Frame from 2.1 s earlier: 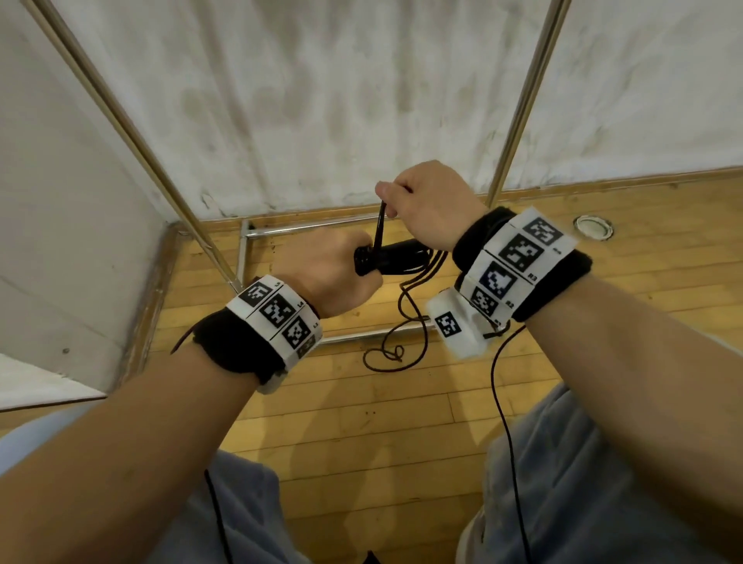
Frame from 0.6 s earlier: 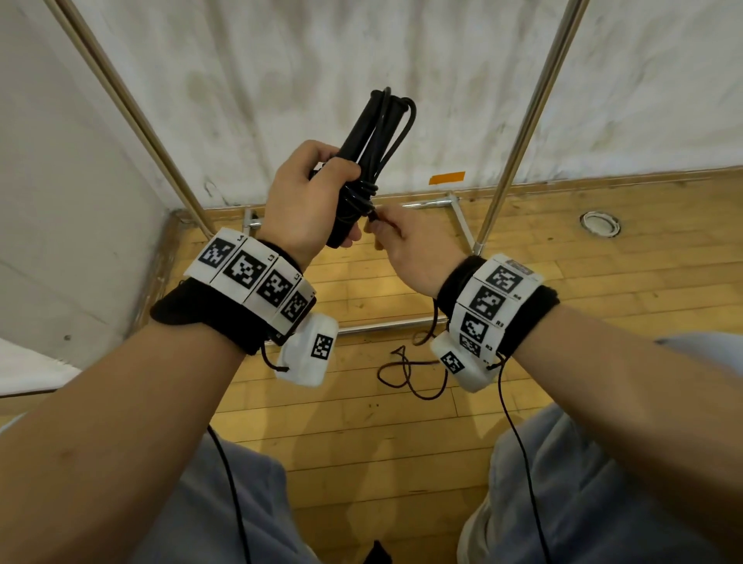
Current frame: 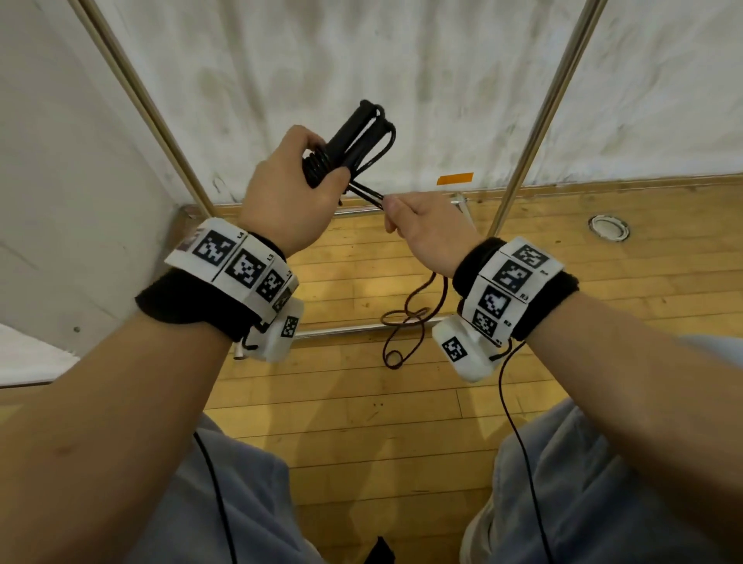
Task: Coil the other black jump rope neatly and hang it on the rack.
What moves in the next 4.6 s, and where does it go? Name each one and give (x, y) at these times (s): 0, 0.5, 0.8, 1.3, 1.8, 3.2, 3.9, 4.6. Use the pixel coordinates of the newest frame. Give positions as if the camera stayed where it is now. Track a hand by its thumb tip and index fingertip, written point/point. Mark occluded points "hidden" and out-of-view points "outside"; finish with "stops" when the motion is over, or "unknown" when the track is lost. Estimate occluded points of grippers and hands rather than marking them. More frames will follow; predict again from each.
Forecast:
black jump rope: (334, 154) (362, 197) (350, 211) (396, 251) (402, 251) (378, 167) (341, 189) (314, 155)
left hand: (343, 160)/(328, 146) (364, 206)/(351, 182) (350, 225)/(335, 208) (414, 263)/(390, 253) (410, 261)/(397, 256) (380, 167)/(374, 166) (350, 197)/(338, 179) (328, 169)/(309, 145)
right hand: (384, 194)/(389, 233) (383, 209)/(391, 247) (391, 231)/(409, 254) (393, 196)/(409, 231) (402, 188)/(434, 216) (372, 224)/(364, 233) (364, 229)/(394, 245) (377, 202)/(389, 242)

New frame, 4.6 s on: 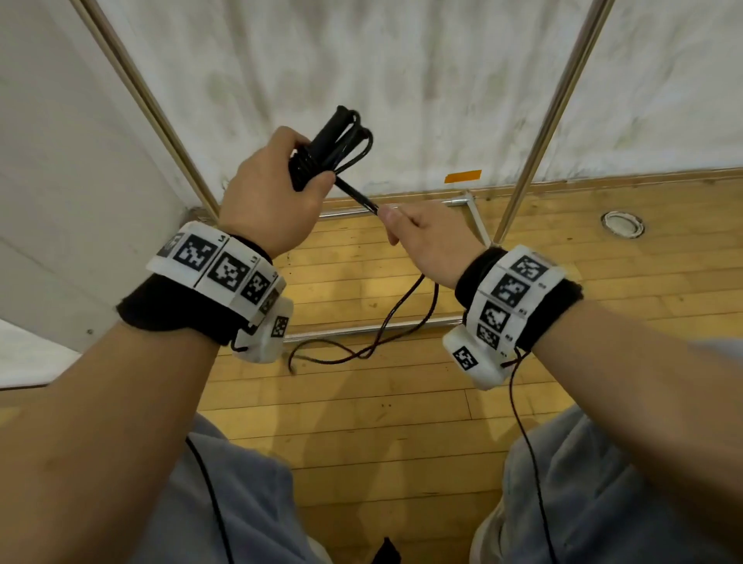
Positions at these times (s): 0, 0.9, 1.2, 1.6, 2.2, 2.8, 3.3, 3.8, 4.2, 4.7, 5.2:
black jump rope: (317, 157) (396, 257) (406, 252) (394, 187) (383, 172) (341, 154) (344, 190) (338, 204) (396, 250) (408, 249) (372, 175)
left hand: (332, 170)/(313, 146) (420, 276)/(404, 260) (427, 264)/(413, 255) (410, 194)/(392, 192) (394, 162)/(387, 159) (358, 154)/(343, 139) (357, 199)/(339, 176) (347, 219)/(324, 200) (398, 261)/(394, 247) (430, 261)/(412, 254) (385, 171)/(373, 176)
right hand: (381, 203)/(394, 243) (401, 196)/(422, 233) (404, 196)/(432, 225) (409, 195)/(406, 214) (391, 202)/(389, 208) (383, 191)/(375, 209) (372, 209)/(384, 241) (385, 229)/(402, 255) (405, 186)/(418, 219) (403, 184)/(428, 220) (393, 180)/(395, 207)

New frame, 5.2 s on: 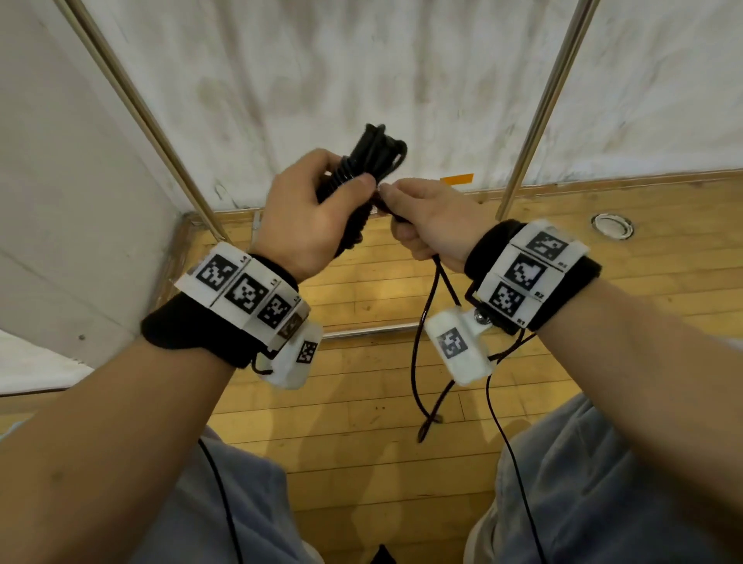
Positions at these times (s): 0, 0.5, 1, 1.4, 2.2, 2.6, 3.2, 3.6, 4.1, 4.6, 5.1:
black jump rope: (358, 180) (378, 193) (328, 161) (314, 184) (351, 228) (383, 265) (387, 219) (340, 185) (334, 195) (317, 190) (340, 219)
left hand: (370, 176)/(358, 181) (394, 186)/(388, 181) (345, 160)/(336, 148) (331, 185)/(316, 160) (362, 239)/(346, 224) (398, 284)/(392, 274) (414, 233)/(399, 221) (361, 171)/(349, 163) (351, 162)/(346, 161) (341, 186)/(331, 173) (354, 231)/(340, 209)
right hand: (379, 185)/(382, 211) (398, 204)/(392, 206) (367, 206)/(366, 230) (359, 216)/(380, 245) (383, 233)/(395, 237) (383, 221)/(405, 242) (399, 183)/(400, 213) (377, 199)/(364, 229) (376, 225)/(365, 247) (388, 196)/(404, 231) (369, 224)/(379, 254)

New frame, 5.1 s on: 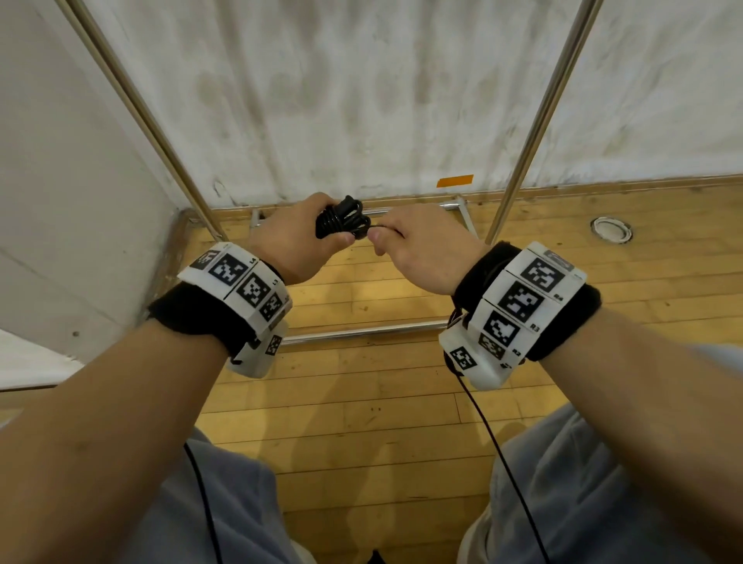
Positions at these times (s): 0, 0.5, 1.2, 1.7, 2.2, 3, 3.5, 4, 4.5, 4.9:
black jump rope: (337, 219) (383, 249) (368, 199) (352, 205) (331, 189) (321, 197) (362, 257) (384, 237) (364, 221) (356, 214)
left hand: (351, 231)/(337, 208) (414, 267)/(395, 248) (394, 201)/(375, 186) (372, 171)/(366, 166) (354, 188)/(338, 166) (337, 208)/(316, 181) (368, 267)/(370, 254) (415, 256)/(401, 249) (390, 195)/(389, 217) (382, 192)/(376, 217)
right hand: (366, 224)/(375, 255) (393, 188)/(402, 225) (389, 192)/(402, 213) (376, 207)/(366, 229) (360, 212)/(358, 238) (378, 220)/(393, 252) (370, 238)/(377, 256) (373, 197)/(379, 199) (387, 191)/(367, 193) (389, 203)/(368, 209)

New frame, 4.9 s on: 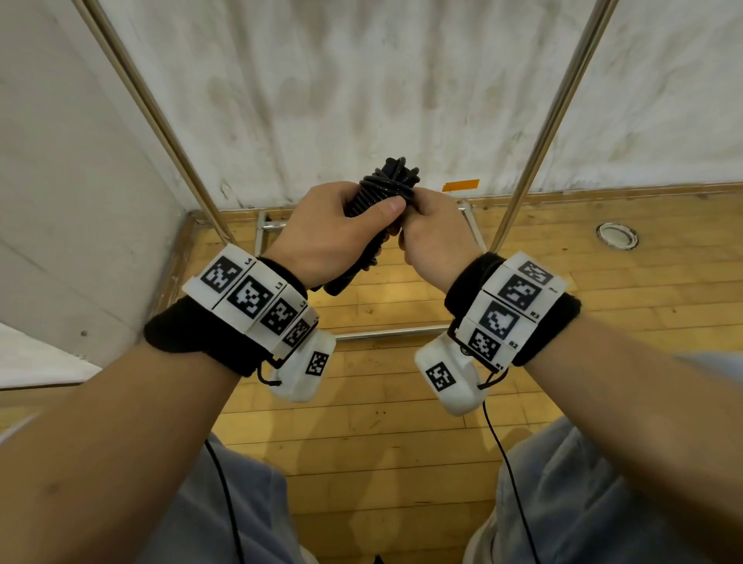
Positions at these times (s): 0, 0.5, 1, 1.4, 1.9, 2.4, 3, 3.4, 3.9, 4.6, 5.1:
black jump rope: (369, 219) (372, 224) (365, 215) (364, 206) (371, 212) (363, 218) (362, 229) (367, 228) (374, 226) (384, 213) (385, 221)
left hand: (396, 197)/(389, 222) (397, 204)/(379, 201) (383, 193)/(362, 194) (382, 191)/(366, 183) (384, 221)/(372, 171) (392, 208)/(380, 182) (389, 226)/(385, 196) (392, 216)/(385, 186) (398, 218)/(405, 194) (396, 218)/(404, 201) (401, 220)/(402, 203)
right hand: (401, 208)/(381, 214) (401, 216)/(381, 219) (401, 200)/(395, 205) (395, 201)/(382, 207) (395, 204)/(389, 223) (398, 191)/(393, 182) (397, 217)/(396, 206) (395, 212)/(408, 202) (399, 217)/(412, 210) (417, 211)/(429, 210) (403, 233)/(417, 213)

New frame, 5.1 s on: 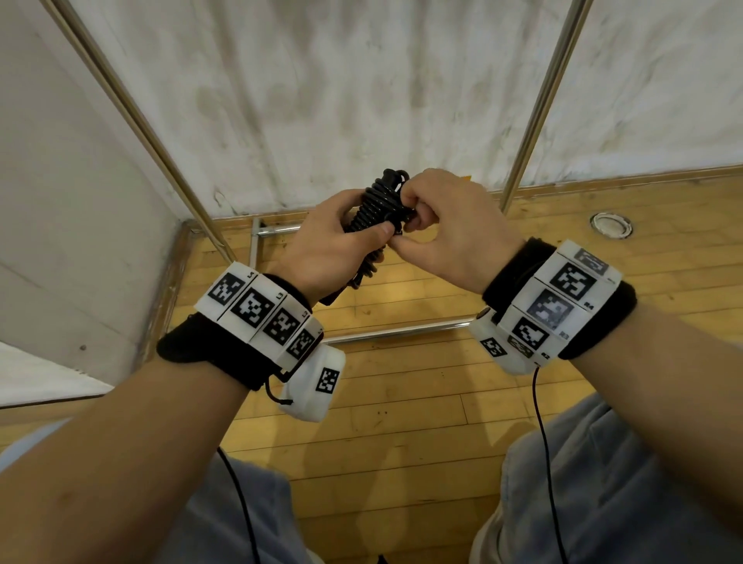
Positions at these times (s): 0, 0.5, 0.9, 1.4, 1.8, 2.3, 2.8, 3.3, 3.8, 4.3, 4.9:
black jump rope: (371, 223) (377, 247) (378, 253) (373, 252) (386, 248) (373, 198) (381, 200) (378, 208) (372, 213) (384, 243) (371, 208)
left hand: (388, 221)/(388, 204) (384, 198)/(388, 220) (394, 205)/(395, 223) (383, 205)/(389, 224) (403, 205)/(409, 221) (398, 195)/(395, 152) (400, 217)/(365, 168) (392, 213)/(383, 177) (384, 209)/(384, 191) (401, 214)/(401, 215) (408, 204)/(385, 184)
right hand: (389, 234)/(402, 213) (383, 231)/(399, 219) (387, 227)/(404, 224) (387, 226)/(396, 215) (404, 215)/(421, 206) (396, 192)/(395, 201) (394, 212)/(392, 218) (416, 197)/(431, 199) (406, 196)/(406, 225) (414, 202)/(406, 221) (409, 197)/(398, 217)

